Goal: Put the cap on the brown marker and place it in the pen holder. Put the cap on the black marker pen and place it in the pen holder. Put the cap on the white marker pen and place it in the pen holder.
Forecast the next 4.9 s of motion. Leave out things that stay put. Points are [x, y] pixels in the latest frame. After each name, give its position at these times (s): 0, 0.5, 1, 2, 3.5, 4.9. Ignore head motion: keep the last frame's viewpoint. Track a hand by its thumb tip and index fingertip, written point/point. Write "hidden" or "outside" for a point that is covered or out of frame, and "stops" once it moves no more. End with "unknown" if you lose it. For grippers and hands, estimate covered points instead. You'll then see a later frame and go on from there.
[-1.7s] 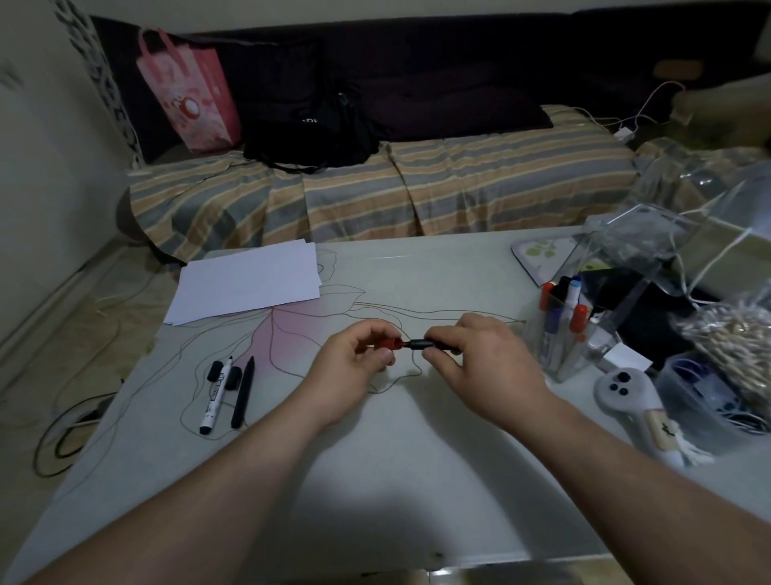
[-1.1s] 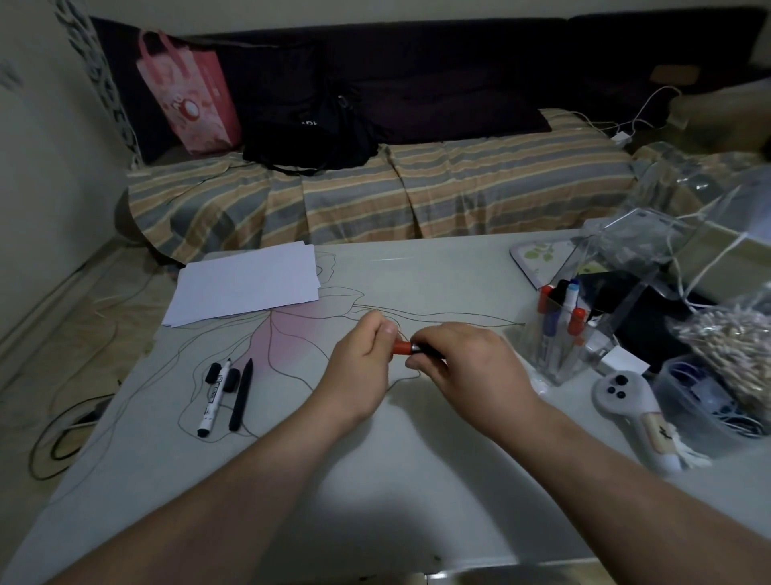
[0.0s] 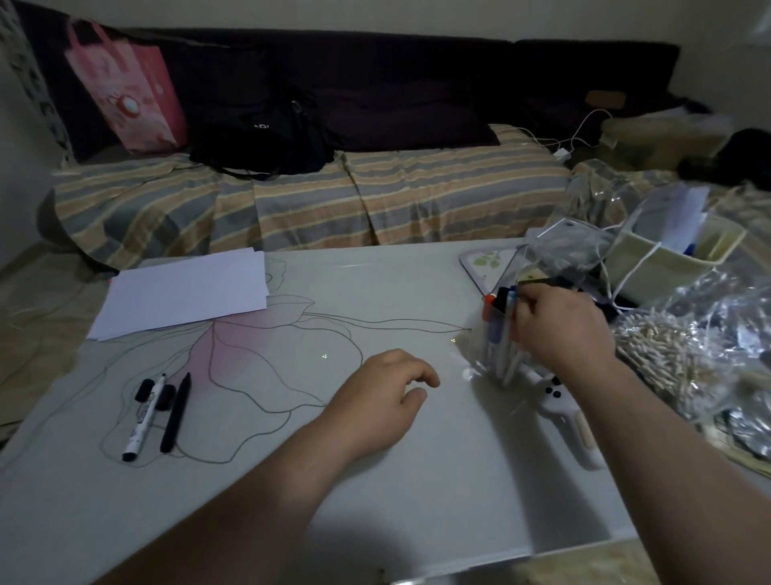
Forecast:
black marker pen: [176, 414] [176, 414] [197, 396] [370, 349] [367, 354] hidden
black marker cap: [165, 398] [165, 398] [162, 394] [294, 355] [324, 349] hidden
left hand: [421, 388]/[435, 383] [150, 387]/[168, 372] [161, 396]/[164, 386] [300, 365]/[306, 360] [329, 352]/[339, 349] [417, 383]/[434, 379]
right hand: [525, 302]/[517, 306] [234, 429]/[230, 409] [184, 438]/[200, 420] [375, 357]/[360, 350] [348, 354]/[355, 358] [528, 306]/[525, 305]

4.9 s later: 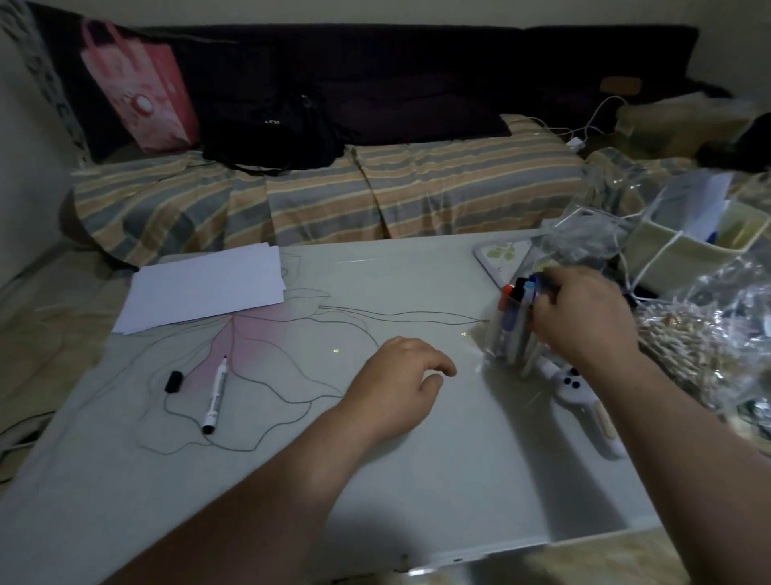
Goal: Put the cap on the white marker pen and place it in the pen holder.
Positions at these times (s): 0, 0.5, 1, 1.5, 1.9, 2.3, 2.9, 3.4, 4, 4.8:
white marker pen: [216, 396] [216, 396] [224, 381] [341, 370] [381, 343] [395, 339] [426, 323] [414, 328] [392, 347] [415, 354]
black marker cap: [173, 381] [177, 377] [179, 384] [239, 376] [322, 351] [351, 336] [349, 336] [349, 335] [363, 351] [396, 339]
left hand: [436, 373]/[452, 369] [166, 389]/[188, 365] [177, 387]/[182, 361] [234, 384]/[249, 363] [311, 347]/[314, 355] [343, 336]/[347, 334] [353, 348]/[360, 324] [361, 347]/[361, 322] [372, 360]/[384, 335] [411, 339]/[420, 327]
right hand: [547, 296]/[543, 295] [254, 429]/[252, 398] [215, 422]/[233, 397] [360, 384]/[348, 363] [382, 343]/[384, 349] [394, 339]/[392, 336] [428, 324]/[421, 322] [416, 330]/[410, 323] [396, 346]/[397, 348] [411, 365]/[405, 372]

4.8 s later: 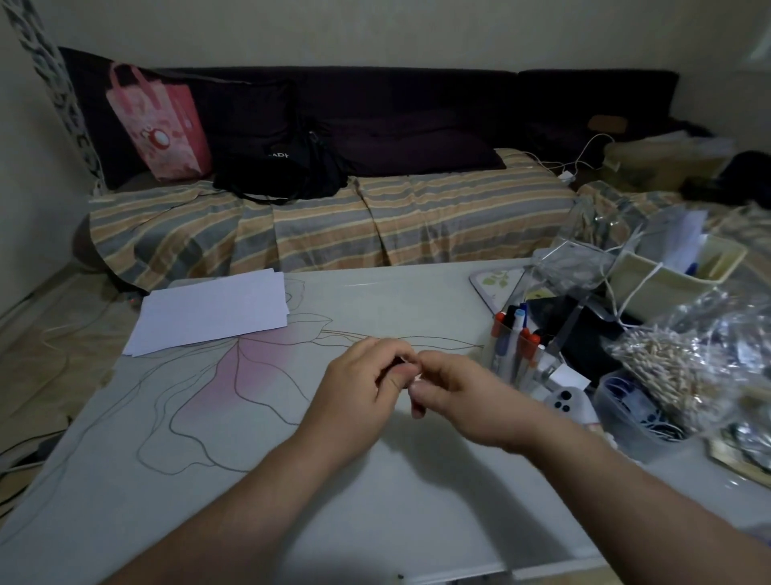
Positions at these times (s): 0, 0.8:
white marker pen: [413, 376] [528, 340]
left hand: [409, 363]/[417, 351] [427, 408]/[441, 389]
right hand: [409, 387]/[403, 394] [538, 319]/[528, 307]

